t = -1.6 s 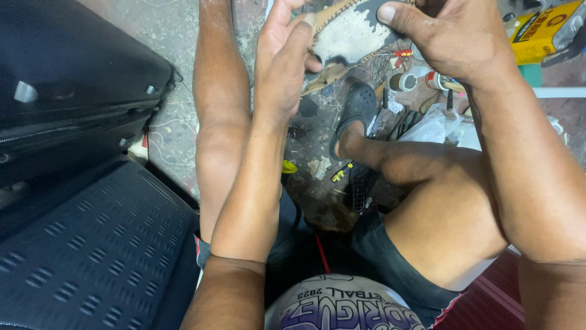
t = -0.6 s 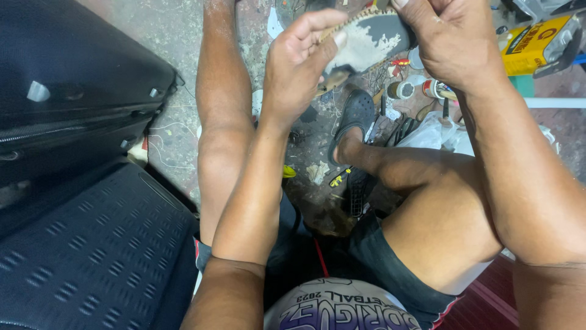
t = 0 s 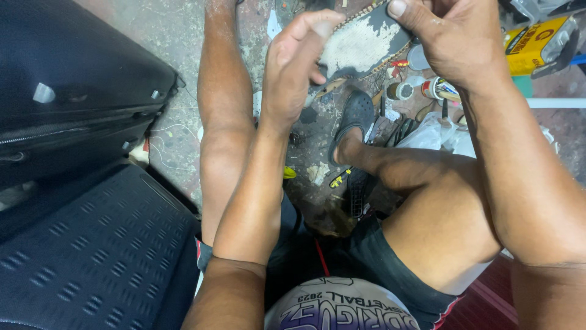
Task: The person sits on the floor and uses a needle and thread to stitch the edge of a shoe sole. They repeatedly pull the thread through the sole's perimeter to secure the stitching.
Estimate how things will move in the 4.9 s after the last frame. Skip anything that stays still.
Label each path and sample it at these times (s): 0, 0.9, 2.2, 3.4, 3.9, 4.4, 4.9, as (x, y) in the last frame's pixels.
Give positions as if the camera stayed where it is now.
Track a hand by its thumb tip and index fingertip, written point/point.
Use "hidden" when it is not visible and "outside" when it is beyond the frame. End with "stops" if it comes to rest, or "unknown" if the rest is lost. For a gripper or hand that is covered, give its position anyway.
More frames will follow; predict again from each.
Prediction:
tan shoe with worn grey sole: (362, 46) (333, 33) (350, 42) (336, 38) stops
left hand: (327, 32)/(340, 18) (292, 18)/(310, 6) (340, 41)/outside (330, 33)/outside (333, 37)/outside (330, 28)/outside (317, 43)/(316, 11)
right hand: (394, 5)/(403, 7) outside (364, 23)/(378, 31) (354, 34)/(367, 38) (364, 8)/(364, 39) (366, 16)/(366, 35) (356, 37)/(375, 37)

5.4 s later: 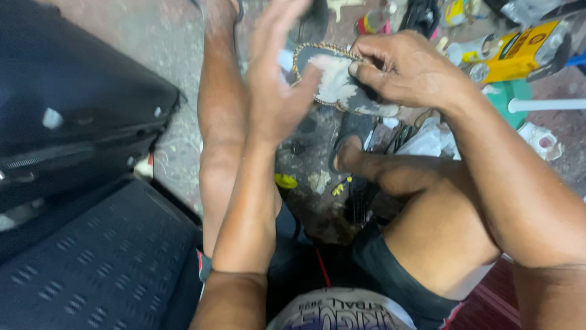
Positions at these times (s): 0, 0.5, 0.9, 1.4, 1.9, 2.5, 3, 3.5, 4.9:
tan shoe with worn grey sole: (346, 84) (345, 80) (338, 80) (347, 80) (356, 76) (348, 80) (348, 83) (358, 84) (355, 83)
left hand: (314, 65)/(298, 29) (328, 61)/(327, 48) (312, 60)/(317, 28) (329, 61)/(319, 35) (310, 49)/(306, 30) (325, 60)/(326, 48) (321, 63)/(328, 52) (312, 48)/(317, 39) (310, 51)/(318, 45)
right hand: (357, 69)/(366, 65) (355, 60)/(360, 50) (351, 59)/(356, 49) (351, 55)/(351, 45) (351, 44)/(352, 39) (346, 54)/(345, 43) (346, 56)/(346, 45) (351, 53)/(355, 47) (347, 54)/(352, 49)

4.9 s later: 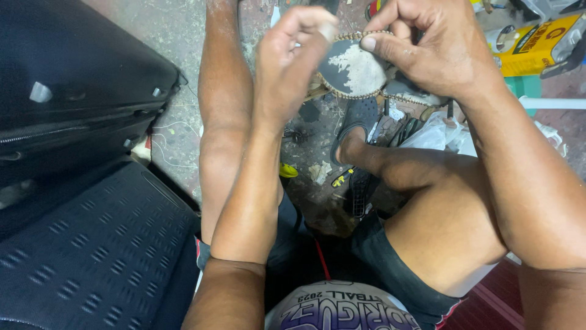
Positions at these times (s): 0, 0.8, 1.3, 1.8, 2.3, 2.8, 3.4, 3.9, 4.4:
tan shoe with worn grey sole: (371, 72) (354, 65) (362, 72) (276, 157) (344, 97) (371, 85) (356, 72) (358, 73) (354, 61)
left hand: (323, 36)/(332, 29) (311, 21)/(319, 12) (352, 40)/(348, 27) (259, 140)/(254, 137) (326, 73)/(316, 75) (346, 52)/(343, 42) (349, 43)/(348, 33) (344, 46)/(350, 36) (339, 41)/(336, 8)
right hand: (364, 40)/(370, 34) (366, 46)/(381, 42) (368, 46)/(377, 43) (273, 141)/(276, 134) (340, 76)/(337, 70) (365, 59)/(369, 54) (366, 54)/(380, 45) (367, 53)/(380, 43) (368, 41)/(379, 38)

